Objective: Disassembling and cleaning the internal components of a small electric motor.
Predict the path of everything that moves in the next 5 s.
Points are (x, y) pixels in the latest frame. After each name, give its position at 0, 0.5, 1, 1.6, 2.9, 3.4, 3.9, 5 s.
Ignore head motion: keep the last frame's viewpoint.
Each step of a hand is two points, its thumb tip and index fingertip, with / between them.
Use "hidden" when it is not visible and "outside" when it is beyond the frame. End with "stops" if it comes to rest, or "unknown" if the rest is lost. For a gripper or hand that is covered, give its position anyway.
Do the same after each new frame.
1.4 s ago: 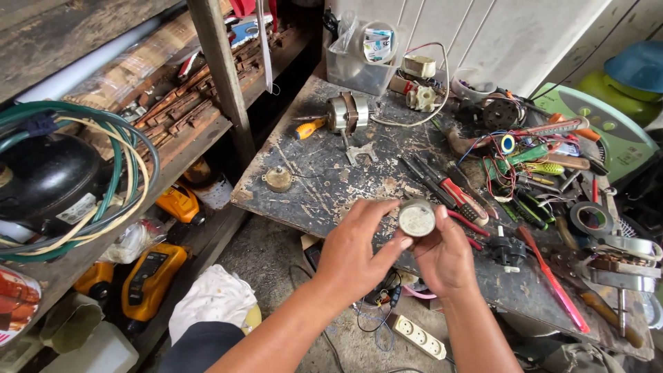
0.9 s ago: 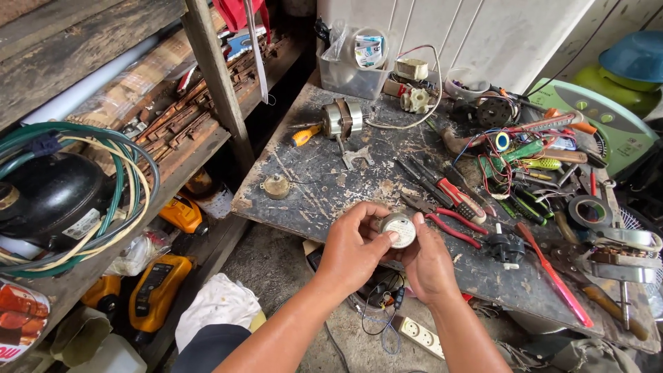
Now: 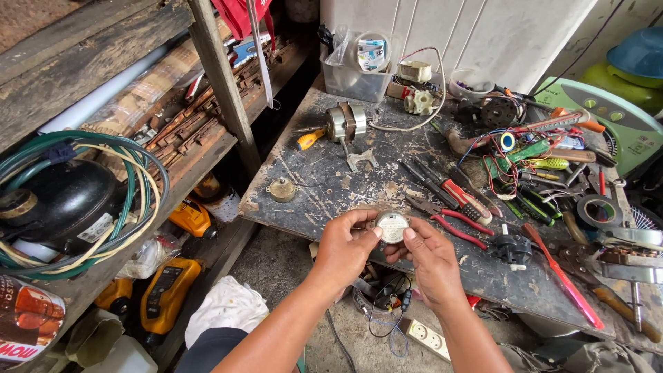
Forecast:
small round silver motor with white label: (392, 227) (383, 225) (371, 230) (370, 230) (371, 222) (344, 209) (361, 214) (396, 202)
small round tarnished brass motor with thin wires: (282, 190) (282, 190) (282, 190) (282, 190) (282, 190) (285, 189) (330, 179) (371, 202)
left hand: (381, 233)/(382, 215) (383, 243)/(373, 229) (385, 246)/(375, 236) (387, 244)/(375, 234) (370, 240)/(356, 223) (293, 199)/(279, 174) (329, 179)/(330, 179) (363, 196)/(374, 191)
right hand: (404, 231)/(393, 223) (385, 243)/(391, 210) (388, 234)/(381, 210) (387, 233)/(381, 210) (375, 224)/(380, 203) (353, 220)/(358, 203) (370, 223)/(375, 207) (404, 212)/(421, 204)

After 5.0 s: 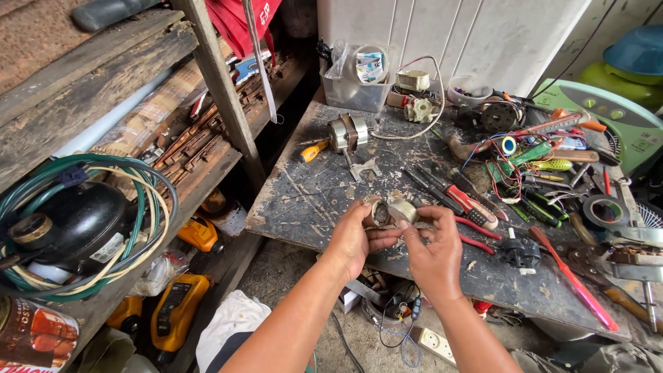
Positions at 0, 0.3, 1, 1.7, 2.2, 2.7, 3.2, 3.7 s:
small round silver motor with white label: (402, 211) (398, 213) (452, 231) (457, 227) (435, 216) (459, 176) (298, 171) (299, 171)
small round tarnished brass motor with thin wires: (377, 212) (379, 216) (462, 250) (453, 237) (430, 226) (454, 187) (297, 179) (296, 181)
left hand: (369, 207)/(379, 201) (387, 214)/(385, 209) (451, 230)/(448, 244) (467, 236)/(463, 236) (444, 222)/(436, 229) (415, 198)/(417, 200) (294, 185)/(285, 163) (306, 193)/(290, 162)
right hand: (410, 222)/(427, 213) (398, 230)/(416, 222) (449, 256)/(468, 229) (459, 253)/(461, 220) (439, 239)/(438, 206) (444, 203)/(458, 166) (299, 187)/(292, 159) (329, 141)/(351, 111)

